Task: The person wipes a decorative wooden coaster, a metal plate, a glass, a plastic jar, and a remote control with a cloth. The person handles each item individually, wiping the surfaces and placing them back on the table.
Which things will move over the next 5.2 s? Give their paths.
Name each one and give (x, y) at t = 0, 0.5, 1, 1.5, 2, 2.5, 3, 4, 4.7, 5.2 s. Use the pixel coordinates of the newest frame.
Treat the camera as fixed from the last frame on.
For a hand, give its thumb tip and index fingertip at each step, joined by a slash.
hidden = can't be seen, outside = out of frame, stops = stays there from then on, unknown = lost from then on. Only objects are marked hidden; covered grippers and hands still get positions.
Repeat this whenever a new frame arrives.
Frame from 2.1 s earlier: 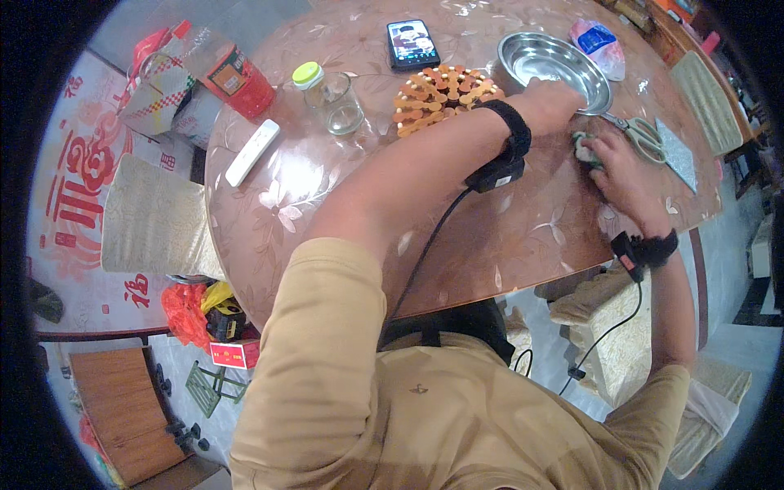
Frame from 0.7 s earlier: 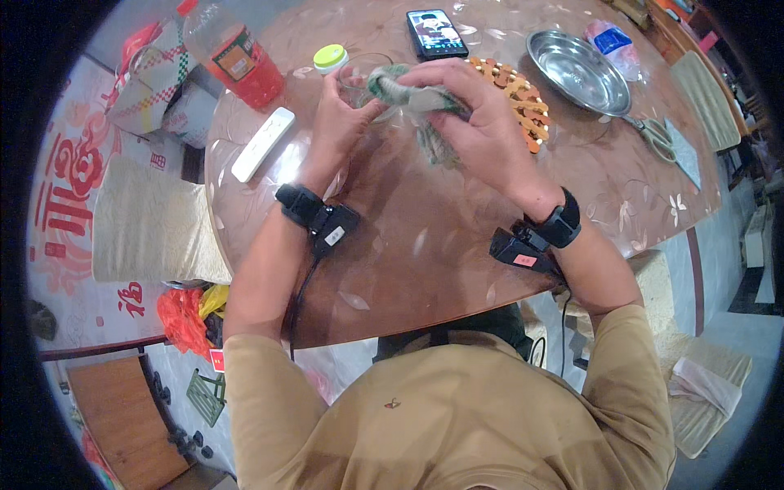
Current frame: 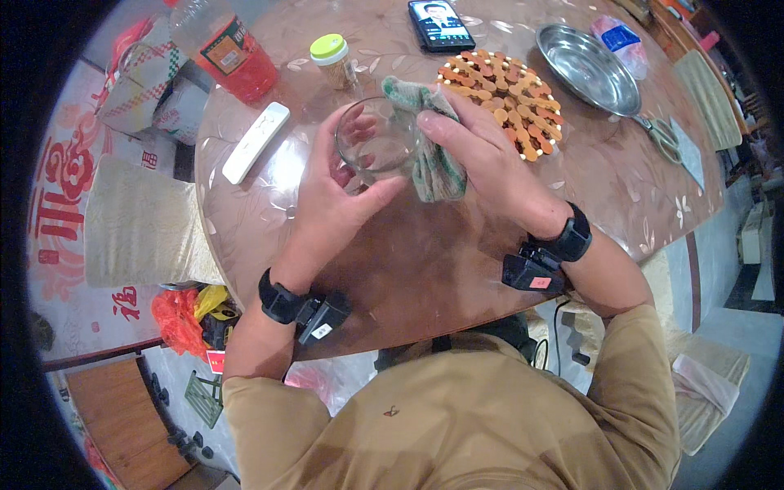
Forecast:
green and white checked cloth: (431, 141) (446, 154) (446, 154) (454, 159) (450, 149) (448, 146) (451, 146) (423, 187) (427, 174) (420, 121)
clear drinking glass: (376, 141) (398, 171) (390, 173) (391, 161) (395, 175) (397, 179) (393, 178) (370, 159) (359, 155) (378, 157)
left hand: (402, 180)/(359, 104) (389, 200)/(391, 117) (416, 229)/(383, 121) (390, 191)/(376, 123) (364, 164)/(386, 134) (366, 174)/(384, 142) (366, 173)/(378, 134) (387, 181)/(350, 119) (336, 137)/(353, 127) (331, 132)/(369, 136)
right hand: (421, 120)/(404, 111) (430, 144)/(417, 131) (424, 138)/(418, 134) (416, 130)/(415, 142) (419, 141)/(425, 133) (422, 148)/(421, 129) (417, 149)/(418, 139) (421, 183)/(396, 170) (437, 151)/(409, 148) (438, 153)/(405, 82)

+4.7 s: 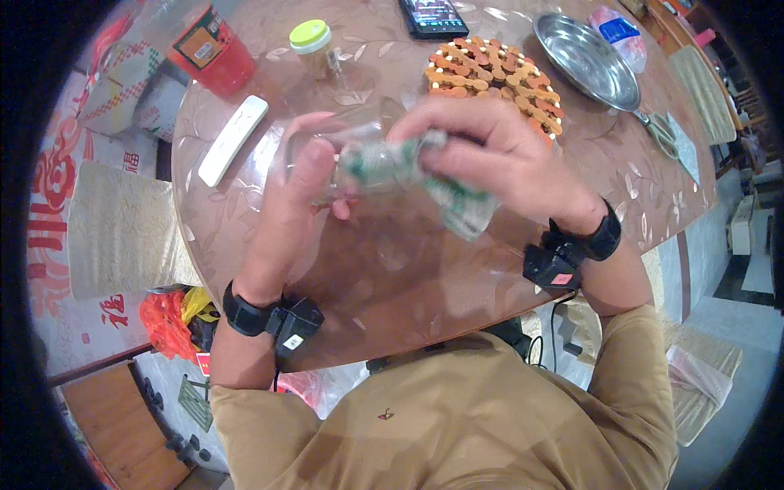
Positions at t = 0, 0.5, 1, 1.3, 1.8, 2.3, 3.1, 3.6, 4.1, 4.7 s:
green and white checked cloth: (423, 175) (415, 114) (383, 159) (420, 133) (422, 148) (431, 144) (434, 116) (401, 144) (412, 146) (392, 149)
clear drinking glass: (345, 152) (365, 153) (389, 203) (387, 173) (394, 187) (405, 185) (385, 171) (353, 160) (307, 121) (308, 115)
left hand: (319, 133)/(338, 120) (313, 127)/(355, 130) (349, 158)/(386, 158) (348, 154)/(366, 126) (337, 145)/(382, 152) (423, 233)/(392, 130) (355, 165)/(384, 120) (347, 162)/(364, 116) (309, 153)/(293, 80) (333, 138)/(287, 86)
right hand: (435, 149)/(402, 145) (436, 151)/(398, 70) (424, 168)/(378, 139) (435, 150)/(409, 108) (427, 153)/(414, 122) (432, 153)/(419, 123) (452, 96)/(412, 69) (403, 161)/(399, 86) (431, 143)/(398, 115) (414, 185)/(386, 172)

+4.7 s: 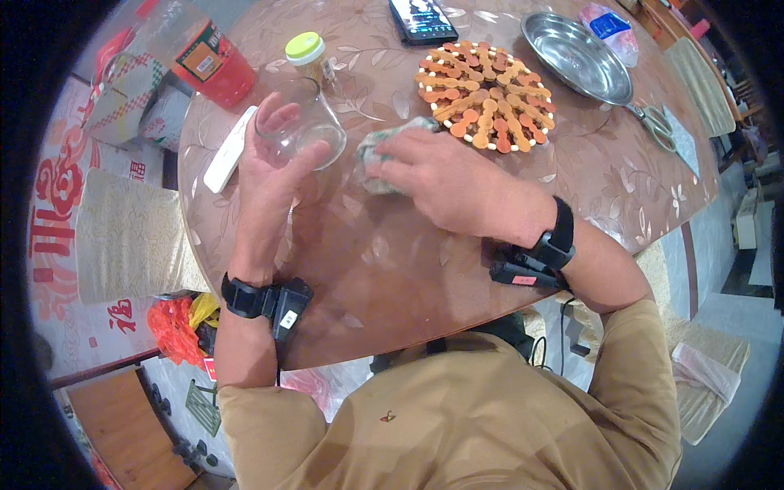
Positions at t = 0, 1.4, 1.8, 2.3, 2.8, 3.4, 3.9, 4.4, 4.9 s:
green and white checked cloth: (383, 153) (356, 218) (353, 183) (344, 136) (375, 192) (406, 187) (415, 97) (404, 150) (405, 173)
clear drinking glass: (303, 125) (290, 120) (287, 122) (276, 120) (263, 130) stops
plastic toothpick jar with lime green lid: (310, 60) (310, 60) (310, 60) (310, 60) (310, 60) (314, 60) (378, 132) (384, 152) hidden
left hand: (326, 145)/(283, 98) (317, 140)/(270, 93) (309, 133)/(266, 100) (300, 132)/(250, 100) (279, 95)/(219, 48) (322, 53)/(315, 26) (393, 146)/(387, 82) (416, 180)/(406, 137) (423, 195)/(415, 147)
right hand: (406, 188)/(379, 176) (388, 235)/(354, 218) (386, 192)/(356, 178) (362, 142)/(344, 129) (405, 194)/(374, 187) (429, 176)/(390, 164) (434, 106)/(416, 60) (420, 161)/(398, 112) (423, 182)/(395, 143)

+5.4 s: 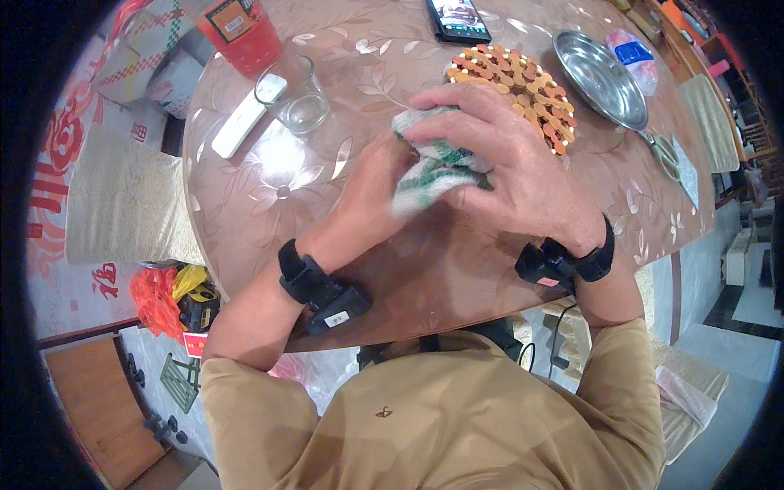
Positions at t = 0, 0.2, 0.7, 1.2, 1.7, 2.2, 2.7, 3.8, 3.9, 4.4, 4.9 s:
green and white checked cloth: (435, 162) (442, 156) (435, 143) (446, 131) (457, 130) (447, 136) (456, 118) (466, 119) (464, 116) (461, 120) (478, 119)
plastic toothpick jar with lime green lid: hidden hidden hidden (453, 159) (445, 158) (433, 165) (436, 141) (422, 137) (424, 138) (421, 142) (441, 165)
left hand: (454, 189)/(443, 143) (456, 190)/(447, 146) (458, 178)/(447, 143) (463, 190)/(462, 139) (455, 186)/(449, 151) (454, 191)/(444, 159) (451, 159)/(443, 105) (402, 107)/(436, 99) (416, 109)/(444, 98) (447, 166)/(428, 106) (436, 155)/(458, 133)
right hand: (447, 183)/(428, 136) (456, 161)/(435, 131) (449, 168)/(426, 127) (461, 117)/(445, 102) (455, 138)/(451, 112) (453, 147)/(450, 123) (462, 118)/(447, 87) (454, 107)/(451, 80) (453, 110)/(449, 80) (441, 129)/(444, 83) (462, 129)/(461, 82)

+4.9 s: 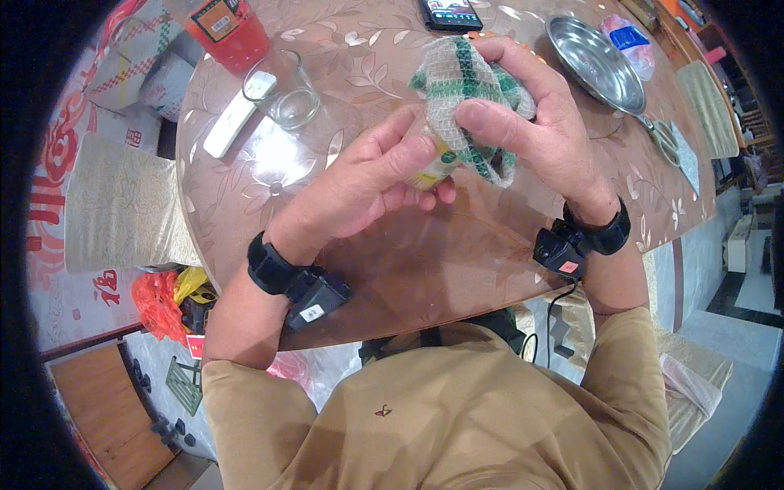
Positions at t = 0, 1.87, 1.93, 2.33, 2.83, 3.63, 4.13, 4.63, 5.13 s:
green and white checked cloth: (472, 104) (473, 109) (469, 109) (478, 102) (467, 105) (450, 115) (501, 63) (456, 110) (452, 124)
plastic toothpick jar with lime green lid: (436, 153) (441, 148) (438, 148) (441, 149) (425, 136) (417, 139) (421, 104) (411, 95) (412, 91)
left hand: (430, 142)/(452, 121) (445, 147)/(454, 115) (454, 155)/(452, 112) (433, 138)/(453, 116) (451, 160)/(435, 104) (451, 170)/(438, 110) (436, 144)/(428, 90) (417, 119)/(428, 81) (417, 135)/(403, 67)
right hand: (455, 115)/(453, 67) (464, 125)/(453, 64) (454, 123)/(452, 71) (467, 113)/(460, 60) (446, 109)/(444, 66) (451, 120)/(437, 82) (528, 41)/(516, 28) (448, 89)/(449, 72) (461, 76)/(429, 63)

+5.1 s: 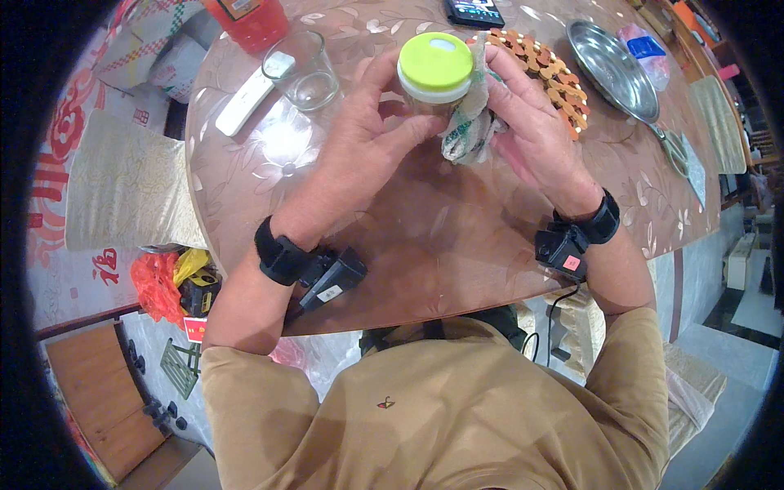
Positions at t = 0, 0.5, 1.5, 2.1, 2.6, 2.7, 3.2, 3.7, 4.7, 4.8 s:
green and white checked cloth: (473, 116) (487, 120) (503, 126) (512, 124) (505, 124) (505, 124) (508, 121) (514, 136) (499, 104) (485, 138)
plastic toothpick jar with lime green lid: (435, 81) (445, 91) (446, 102) (447, 110) (441, 114) (442, 114) (442, 118) (454, 119) (453, 135) (448, 144)
left hand: (437, 125)/(426, 56) (454, 126)/(438, 55) (453, 141)/(436, 75) (448, 145)/(449, 75) (455, 142)/(435, 85) (454, 141)/(431, 90) (463, 163)/(448, 83) (467, 167)/(456, 89) (470, 178)/(462, 111) (460, 185)/(455, 118)
right hand: (486, 70)/(453, 55) (492, 74)/(467, 51) (445, 139)/(466, 65) (453, 151)/(453, 71) (445, 147)/(465, 75) (446, 150)/(463, 78) (450, 156)/(455, 75) (455, 168)/(446, 87) (495, 98)/(472, 68) (457, 124)/(441, 102)

